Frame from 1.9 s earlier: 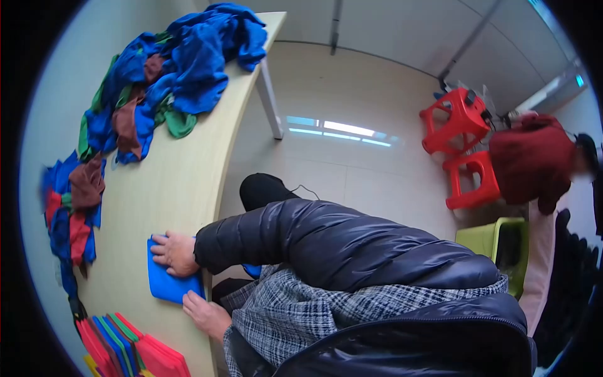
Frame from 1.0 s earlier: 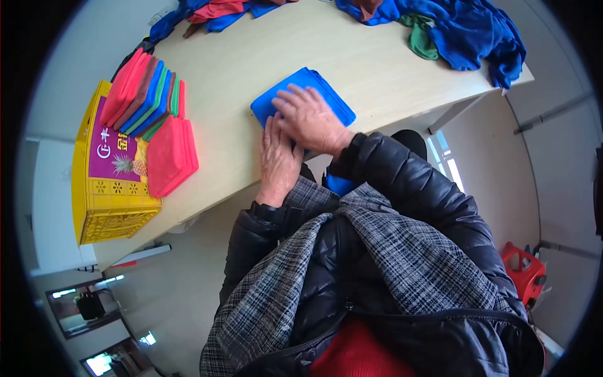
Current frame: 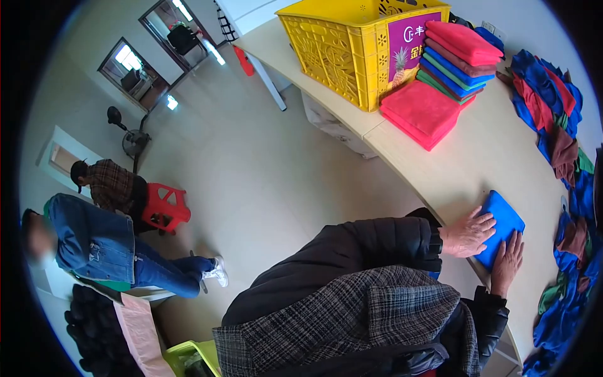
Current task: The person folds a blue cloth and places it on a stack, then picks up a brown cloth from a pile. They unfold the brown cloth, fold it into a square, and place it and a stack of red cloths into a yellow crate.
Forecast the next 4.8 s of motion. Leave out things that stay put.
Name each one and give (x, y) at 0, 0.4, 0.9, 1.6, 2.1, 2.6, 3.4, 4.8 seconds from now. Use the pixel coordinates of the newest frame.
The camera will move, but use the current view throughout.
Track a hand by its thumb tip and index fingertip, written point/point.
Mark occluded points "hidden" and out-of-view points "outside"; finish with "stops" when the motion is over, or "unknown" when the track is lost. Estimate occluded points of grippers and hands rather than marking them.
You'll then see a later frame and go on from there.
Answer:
folded blue cloth: (497, 228) (495, 232) (494, 228) (497, 234) (505, 240) (502, 238) stops
left hand: (484, 251)/(495, 228) (493, 227)/(500, 208) (495, 230)/(501, 208) (497, 228)/(506, 208) (486, 258)/(500, 236) (476, 260)/(494, 243) (496, 229)/(507, 214) (485, 228)/(490, 213)
right hand: (505, 244)/(518, 233) (496, 225)/(505, 210) unknown

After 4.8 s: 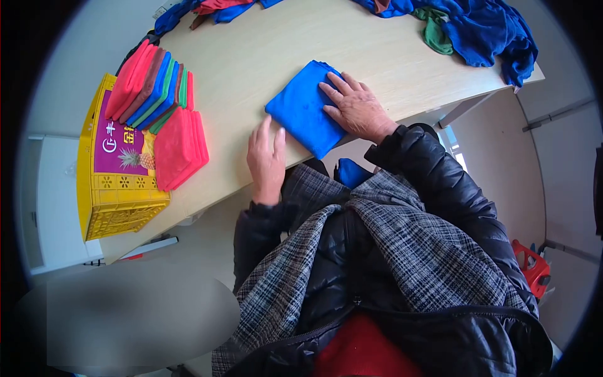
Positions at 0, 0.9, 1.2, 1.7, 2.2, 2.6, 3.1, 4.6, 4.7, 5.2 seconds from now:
folded blue cloth: (309, 108) (150, 157) (163, 141) (164, 142) (161, 134) stops
brown cloth: (382, 5) (382, 5) (382, 5) (382, 5) (382, 5) outside outside (253, 102) (245, 106) (265, 66)
left hand: (285, 131)/(273, 118) (132, 171)/(139, 160) (152, 154)/(157, 149) (158, 171)/(168, 162) (277, 132)/(276, 135) (279, 132)/(277, 133) (281, 132)/(278, 135) (141, 181)/(140, 176) (126, 182)/(126, 178) (97, 190)/(99, 183)
right hand: (326, 107)/(326, 83) (324, 120)/(317, 107) (323, 120)/(317, 106) (330, 121)/(322, 105) (405, 3)/(403, 5) outside/(384, 2) (327, 25)/(323, 25) (351, 48)/(346, 45) (361, 42)/(359, 40) outside

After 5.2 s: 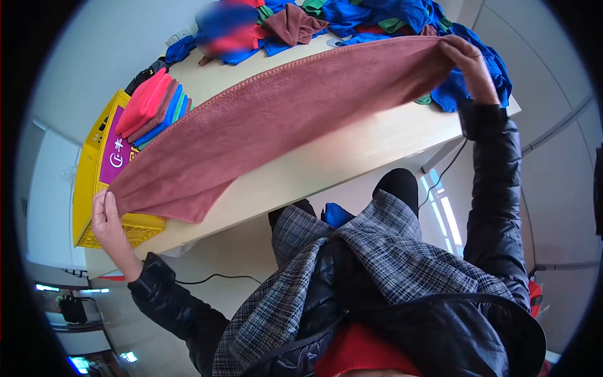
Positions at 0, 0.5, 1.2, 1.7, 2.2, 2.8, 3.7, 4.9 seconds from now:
brown cloth: (273, 118) (299, 145) (295, 154) (310, 166) (313, 165) (309, 155) (325, 75) (334, 56)
left hand: (108, 195)/(111, 190) (155, 145)/(157, 149) (217, 113)/(219, 112) (295, 135)/(295, 138) (299, 139)/(301, 140) (282, 120)/(283, 126) (209, 30)/(205, 37) (207, 40)/(217, 36)
right hand: (443, 43)/(436, 38) (416, 50)/(411, 48) (327, 69)/(325, 69) (302, 138)/(301, 135) (308, 143)/(308, 137) (316, 146)/(318, 144) (449, 59)/(441, 48) (416, 61)/(413, 44)

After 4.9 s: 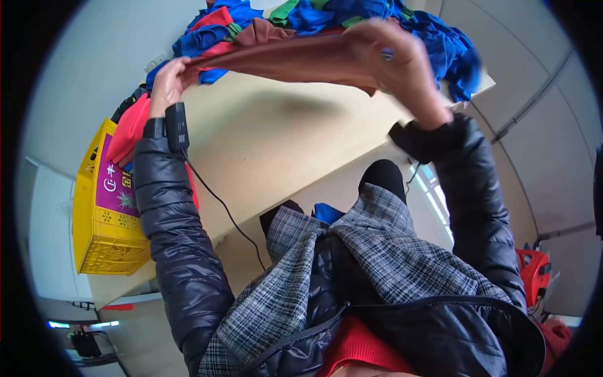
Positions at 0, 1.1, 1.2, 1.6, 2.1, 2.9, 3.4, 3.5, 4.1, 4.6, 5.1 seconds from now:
brown cloth: (292, 60) (255, 122) (247, 119) (250, 132) (214, 119) (284, 140) (274, 146) (276, 144) (276, 146) (291, 144) (292, 140)
left hand: (181, 62)/(189, 58) (184, 118)/(186, 110) (167, 114)/(169, 104) (140, 120)/(141, 110) (179, 23)/(181, 19) (281, 207)/(277, 196) (213, 135)/(210, 138) (224, 137)/(224, 138) (213, 127)/(209, 123) (304, 93)/(301, 82) (295, 94)/(289, 79)
right hand: (354, 48)/(349, 33) (340, 108)/(338, 109) (341, 93)/(337, 94) (347, 56)/(341, 53) (254, 175)/(250, 175) (279, 228)/(279, 235) (325, 141)/(323, 120) (325, 142)/(324, 120) (326, 159)/(327, 134) (310, 154)/(309, 130) (314, 153)/(312, 131)

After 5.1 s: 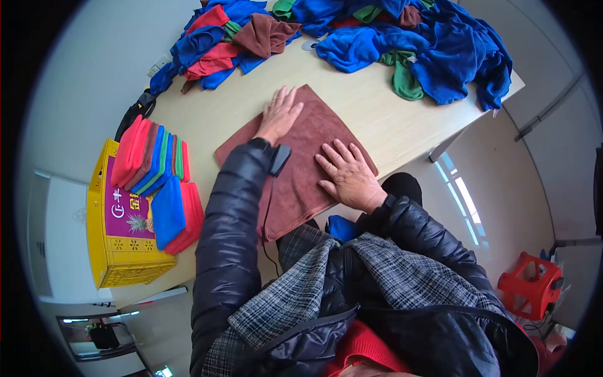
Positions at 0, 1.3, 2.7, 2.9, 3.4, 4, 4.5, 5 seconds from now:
brown cloth: (300, 162) (286, 176) (272, 173) (275, 168) (270, 174) (280, 178) (292, 182) (297, 178)
left hand: (301, 106)/(293, 87) (236, 249)/(227, 236) (209, 196)/(212, 198) (217, 188)/(219, 192) (217, 200)/(216, 209) (232, 213)/(218, 205) (238, 211)/(224, 204) (275, 201)/(267, 184)
right hand: (322, 182)/(320, 155) (357, 164)/(353, 141) (307, 127)/(312, 118) (302, 122)/(307, 116) (309, 130)/(314, 128) (333, 144)/(336, 142) (357, 151)/(360, 150) (267, 212)/(269, 186)

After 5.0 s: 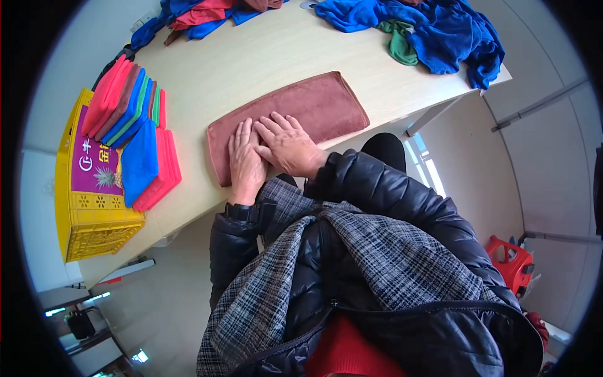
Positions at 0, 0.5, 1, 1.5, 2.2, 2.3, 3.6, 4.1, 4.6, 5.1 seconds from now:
brown cloth: (287, 121) (284, 122) (287, 124) (283, 124) (285, 125) (285, 125) (234, 10) (276, 107) (275, 110) (280, 108)
left hand: (264, 141)/(257, 122) (251, 148)/(238, 128) (226, 167)/(217, 169) (217, 134)/(213, 127) (211, 157)/(205, 155) (208, 158)/(202, 157) (129, 31)/(125, 34) (218, 181)/(217, 175) (249, 107)/(243, 88) (243, 111)/(235, 92)
right hand: (256, 150)/(259, 124) (339, 113)/(343, 90) (361, 116)/(363, 103) (335, 79)/(331, 73) (352, 83)/(350, 80) (355, 83)/(353, 80) outside (364, 107)/(362, 105) (248, 110)/(249, 86) (311, 68)/(316, 49)

